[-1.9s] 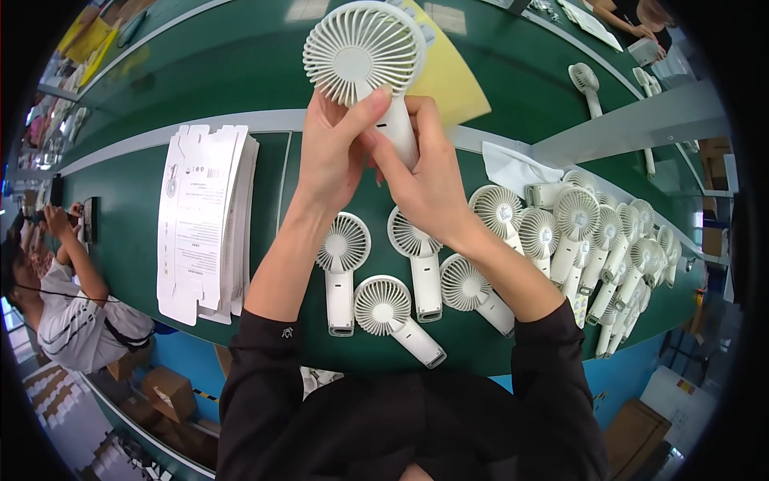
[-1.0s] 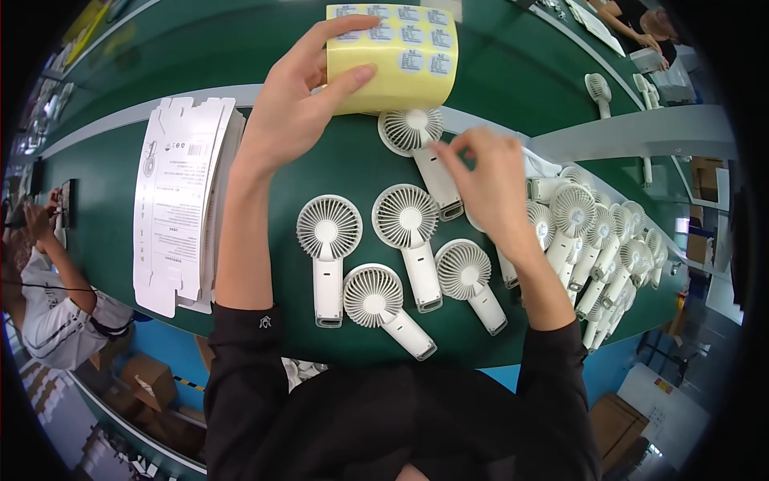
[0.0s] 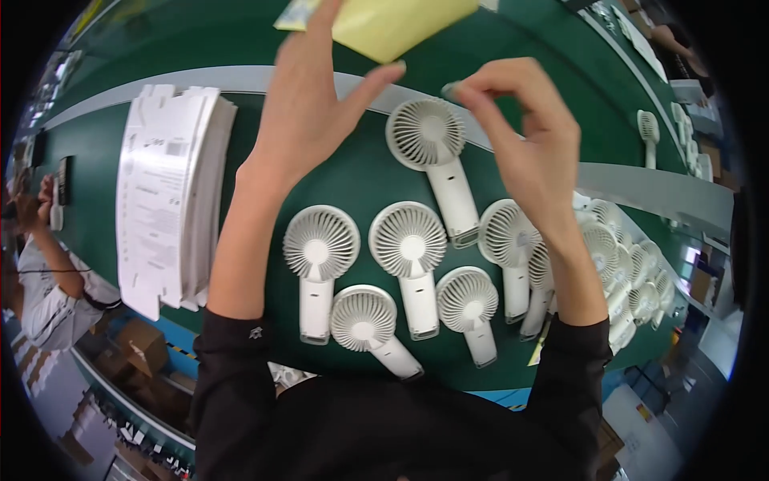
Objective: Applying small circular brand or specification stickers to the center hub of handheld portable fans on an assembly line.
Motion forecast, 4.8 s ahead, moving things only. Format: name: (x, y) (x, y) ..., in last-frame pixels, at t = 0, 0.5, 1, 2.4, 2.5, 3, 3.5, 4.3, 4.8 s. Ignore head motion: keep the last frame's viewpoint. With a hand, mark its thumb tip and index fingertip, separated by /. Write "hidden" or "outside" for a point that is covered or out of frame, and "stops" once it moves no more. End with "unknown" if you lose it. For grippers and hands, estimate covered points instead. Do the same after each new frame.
white handheld fan: (440, 165) (440, 165) (440, 165) (439, 166) (439, 151) (679, 156) stops
white handheld fan: (512, 255) (512, 255) (512, 255) (512, 255) (512, 255) (512, 255) (513, 251) (458, 60) (522, 62)
yellow sticker sheet: (384, 22) (422, 59) (423, 61) (418, 44) (395, 35) (346, 14) (425, 49) outside (416, 56)
small round sticker: (451, 90) (444, 128) (445, 128) (443, 123) (442, 103) hidden hidden hidden hidden
small round sticker: hidden hidden hidden hidden hidden outside (476, 64) outside (483, 71)
left hand: (374, 63)/outside (424, 123)/(399, 57) (418, 120)/(403, 60) (391, 64)/(379, 35) (368, 45)/(361, 21) (329, 15)/outside (417, 62)/(435, 35) outside (425, 77)/(434, 37)
right hand: (472, 101)/(474, 90) (451, 131)/(453, 123) (453, 129)/(455, 122) (432, 187)/(469, 158) (432, 165)/(470, 140) (533, 150)/(550, 150) (505, 261)/(532, 247) (440, 70)/(460, 76) (487, 296)/(508, 274)

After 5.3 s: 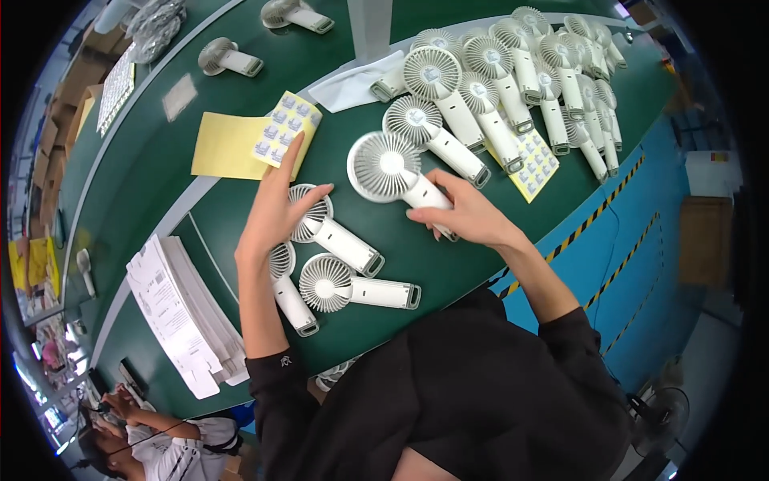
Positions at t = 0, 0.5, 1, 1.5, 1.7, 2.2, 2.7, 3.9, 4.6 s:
white handheld fan: (404, 180) (316, 124) (229, 162) (225, 142) (225, 146) (222, 148) (225, 144) (314, 153) (314, 153)
yellow sticker sheet: (262, 141) (244, 142) (251, 108) (255, 94) (268, 87) (262, 96) (182, 113) (200, 148) (215, 145)
small round sticker: (314, 118) (289, 107) (260, 96) (260, 86) (269, 84) (250, 89) hidden (226, 131) (259, 113)
left hand: (331, 190)/(304, 135) (291, 177)/(271, 145) (254, 152)/(246, 131) (239, 156)/(238, 131) (248, 155)/(241, 133) (230, 167)/(222, 139) (220, 157)/(195, 137) (200, 161)/(191, 141) (211, 145)/(202, 135)
right hand: (410, 217)/(415, 199) (315, 156)/(324, 147) (252, 192)/(234, 175) (244, 182)/(237, 158) (243, 183)/(242, 145) (239, 193)/(240, 161) (241, 171)/(232, 174) (311, 151)/(316, 131) (272, 111)/(267, 102)

